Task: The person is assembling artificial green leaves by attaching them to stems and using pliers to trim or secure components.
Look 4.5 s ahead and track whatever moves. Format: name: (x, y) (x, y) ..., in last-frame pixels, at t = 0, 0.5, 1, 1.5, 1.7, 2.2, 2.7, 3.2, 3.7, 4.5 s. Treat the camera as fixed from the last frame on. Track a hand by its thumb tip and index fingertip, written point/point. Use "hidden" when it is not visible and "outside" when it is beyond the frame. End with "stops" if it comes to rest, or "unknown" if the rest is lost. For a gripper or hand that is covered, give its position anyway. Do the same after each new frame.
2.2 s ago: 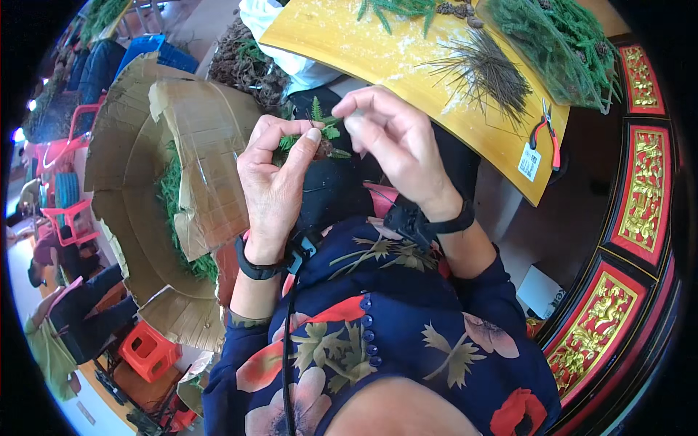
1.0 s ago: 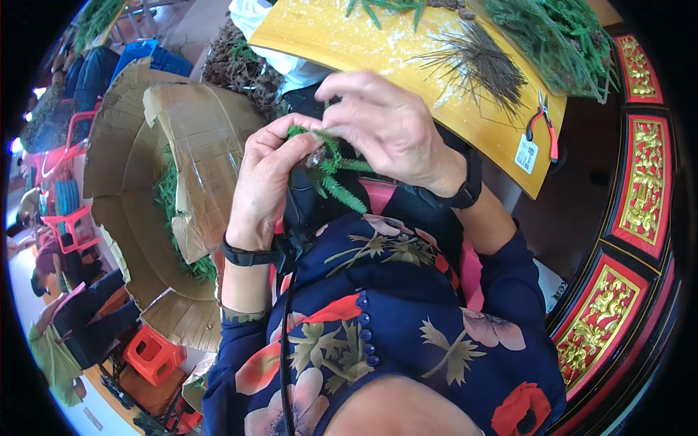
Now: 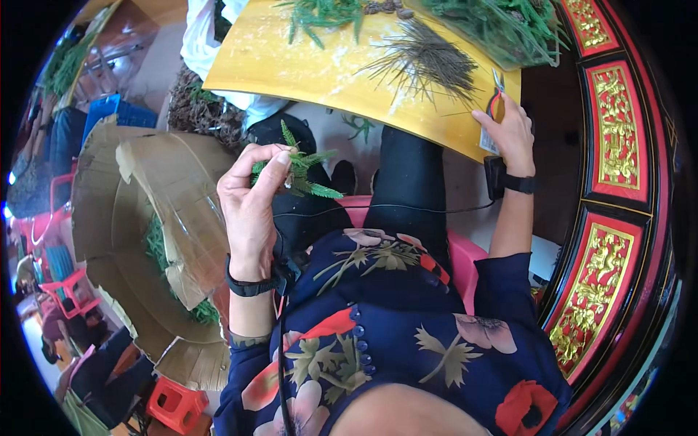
green artificial sprig with a small pine cone: (297, 170) (293, 172) (312, 195) (310, 202) (311, 206) (305, 230) (301, 232) (260, 260) (214, 295) (227, 320)
red and black needle-nose pliers: (499, 95) (506, 101) (353, 154) (341, 153) (333, 156) (320, 165) (326, 183) (324, 261) (245, 282) (204, 289)
left hand: (283, 156)/(288, 154) (268, 163)/(271, 152) (274, 182)/(286, 176) (277, 189)/(286, 176) (278, 194)/(290, 190) (268, 202)/(285, 180) (265, 211)/(278, 193) (264, 247)/(260, 242) (204, 289)/(204, 281) (196, 306)/(199, 288)
right hand: (479, 115)/(504, 100) (497, 115)/(509, 104) (386, 169)/(361, 144) (383, 159)/(347, 137) (378, 156)/(338, 139) (349, 158)/(316, 147) (354, 192)/(340, 174) (333, 271)/(332, 260) (267, 282)/(262, 272) (225, 278)/(195, 277)

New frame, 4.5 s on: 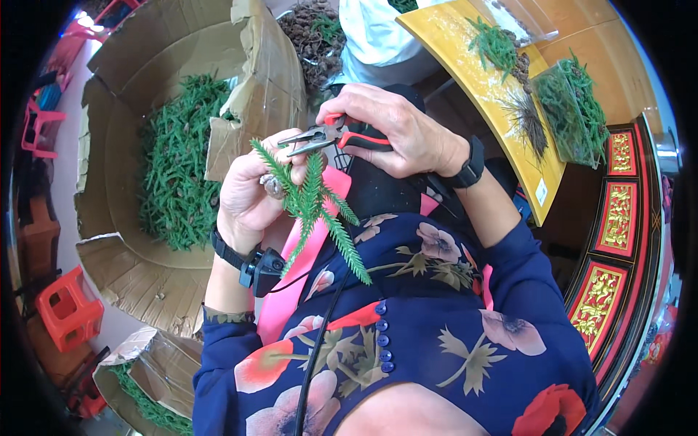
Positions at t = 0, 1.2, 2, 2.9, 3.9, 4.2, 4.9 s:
green artificial sprig with a small pine cone: (305, 201) (318, 189) (365, 168) (391, 159) (384, 159) (380, 160) (365, 164)
red and black needle-nose pliers: (336, 135) (349, 135) (398, 126) (416, 158) (409, 160) (408, 159) (414, 143)
left hand: (279, 155)/(302, 139) (302, 149)/(314, 145) (355, 129)/(364, 122) (397, 133)/(398, 130) (385, 137)/(388, 133) (384, 138)/(388, 133) (368, 133)/(370, 130)
right hand: (350, 149)/(328, 117) (368, 150)/(352, 116) (411, 152)/(410, 127) (416, 186)/(425, 170) (412, 188)/(420, 176) (412, 187)/(420, 175) (434, 149)/(441, 139)

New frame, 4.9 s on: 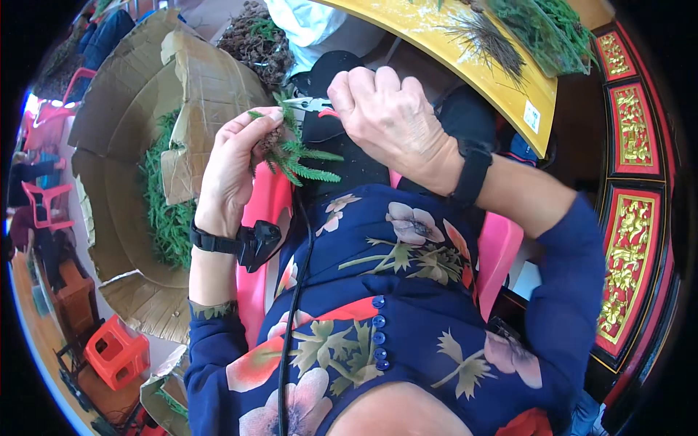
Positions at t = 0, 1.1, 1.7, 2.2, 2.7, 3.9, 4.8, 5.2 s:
green artificial sprig with a small pine cone: (285, 146) (274, 129) (287, 137) (296, 131) (302, 143) (317, 156) hidden hidden
red and black needle-nose pliers: (324, 106) (328, 113) (327, 116) (335, 115) (340, 109) (371, 145) (537, 93) (541, 94)
left hand: (275, 116)/(280, 112) (279, 122)/(281, 108) (281, 126)/(283, 113) (294, 138)/(288, 110) (297, 136)/(298, 116) (315, 147)/(317, 126) (234, 81)/(225, 62) (376, 24)/(374, 10)
right hand: (353, 103)/(352, 90) (352, 140)/(340, 119) (345, 143)/(339, 121) (352, 139)/(345, 115) (360, 135)/(355, 112) (375, 170)/(379, 146) (521, 92)/(542, 99) (498, 96)/(513, 88)

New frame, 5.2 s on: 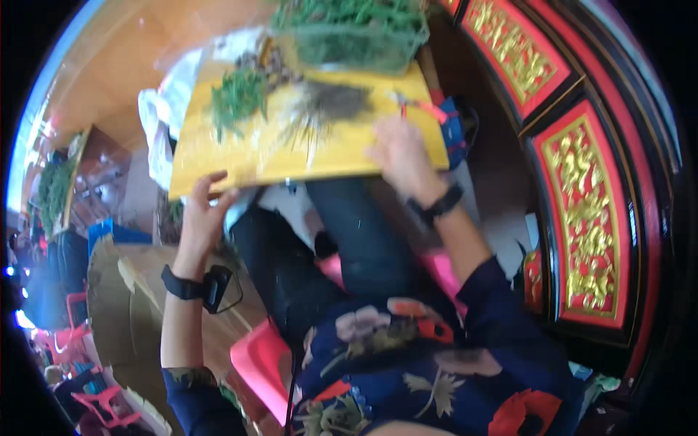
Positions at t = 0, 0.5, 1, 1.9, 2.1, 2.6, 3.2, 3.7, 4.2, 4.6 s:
small brown pine cone: hidden hidden hidden (278, 73) (236, 98) (246, 262) (252, 269) (255, 267) (266, 265) (262, 263)
thin brown wire: hidden hidden (376, 139) (373, 124) (366, 124) (270, 272) (273, 286) (277, 278) (280, 278) (275, 271)
left hand: (232, 192)/(224, 173) (242, 126)/(242, 109) (268, 102)/(267, 90) (272, 70)/(272, 65) (236, 96)/(236, 89) (231, 278)/(230, 248) (245, 285)/(236, 248) (250, 281)/(237, 247) (250, 282)/(253, 242) (246, 277)/(251, 241)
right hand: (371, 149)/(380, 124) (378, 174)/(372, 147) (382, 155)/(377, 150) (390, 133)/(385, 124) (384, 137)/(377, 128) (294, 272)/(289, 264) (293, 284)/(289, 281) (294, 277)/(291, 276) (294, 278)/(293, 279) (301, 272)/(299, 271)

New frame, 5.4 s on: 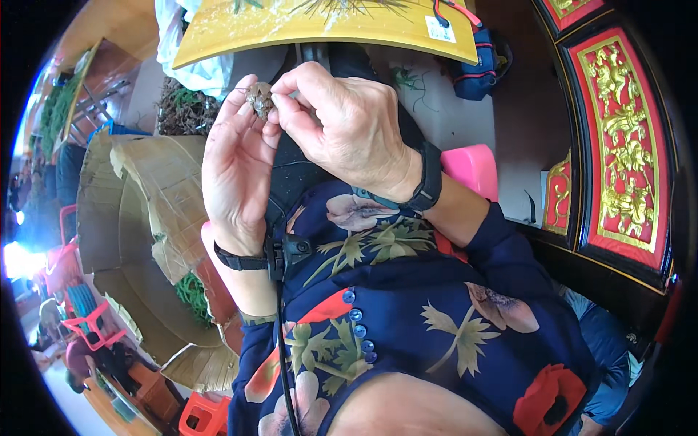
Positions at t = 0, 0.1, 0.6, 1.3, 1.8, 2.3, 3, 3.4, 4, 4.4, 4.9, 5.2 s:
small brown pine cone: (260, 99) (259, 99) (249, 102) (238, 111) (254, 124) (271, 116) (292, 122) (281, 125) (278, 122) (291, 118) (283, 108) (285, 115)
thin brown wire: (268, 94) (265, 96) (242, 97) (243, 108) (261, 108) (264, 98) (288, 86) (281, 99) (283, 100) (285, 100) stops
left hand: (236, 112)/(250, 80) (234, 111)/(249, 78) (224, 104)/(233, 84) (208, 114)/(220, 92) (223, 121)/(240, 103) (245, 106)/(259, 93) (277, 104)/(282, 89) (272, 107)/(293, 112) (272, 109)/(288, 119) (287, 112)/(305, 118) (290, 105)/(296, 109) (277, 109)/(297, 110)
right hand: (289, 97)/(291, 93) (286, 100)/(288, 96) (284, 107)/(285, 101) (275, 110)/(277, 102) (289, 88)/(285, 80) (306, 70)/(299, 63) (292, 95)/(284, 99) (288, 98)/(284, 98) (301, 96)/(285, 87) (315, 101)/(296, 98) (306, 95)/(298, 85) (317, 105)/(293, 84)

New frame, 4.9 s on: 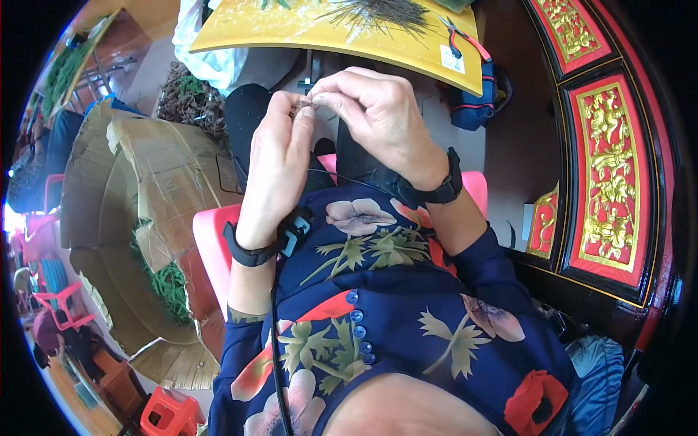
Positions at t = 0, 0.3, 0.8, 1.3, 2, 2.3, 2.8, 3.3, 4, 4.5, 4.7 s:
small brown pine cone: (302, 109) (303, 116) (306, 138) (307, 135) (311, 126) (311, 113) (292, 107) (303, 109) (341, 105) (337, 113) (336, 116)
left hand: (309, 108)/(313, 113) (297, 109)/(316, 114) (302, 121)/(329, 134) (302, 116)/(326, 132) (306, 110)/(330, 113) (324, 106)/(300, 74) (292, 100)/(275, 79) (316, 104)/(293, 72) outside outside outside
right hand: (327, 101)/(321, 90) (339, 111)/(322, 87) (340, 117)/(323, 113) (343, 118)/(325, 115) (341, 105)/(325, 102) (337, 99)/(330, 91) (310, 96)/(303, 96) (318, 92)/(311, 96) (351, 86)/(343, 93) (343, 94)/(335, 100) (342, 97)/(336, 103)

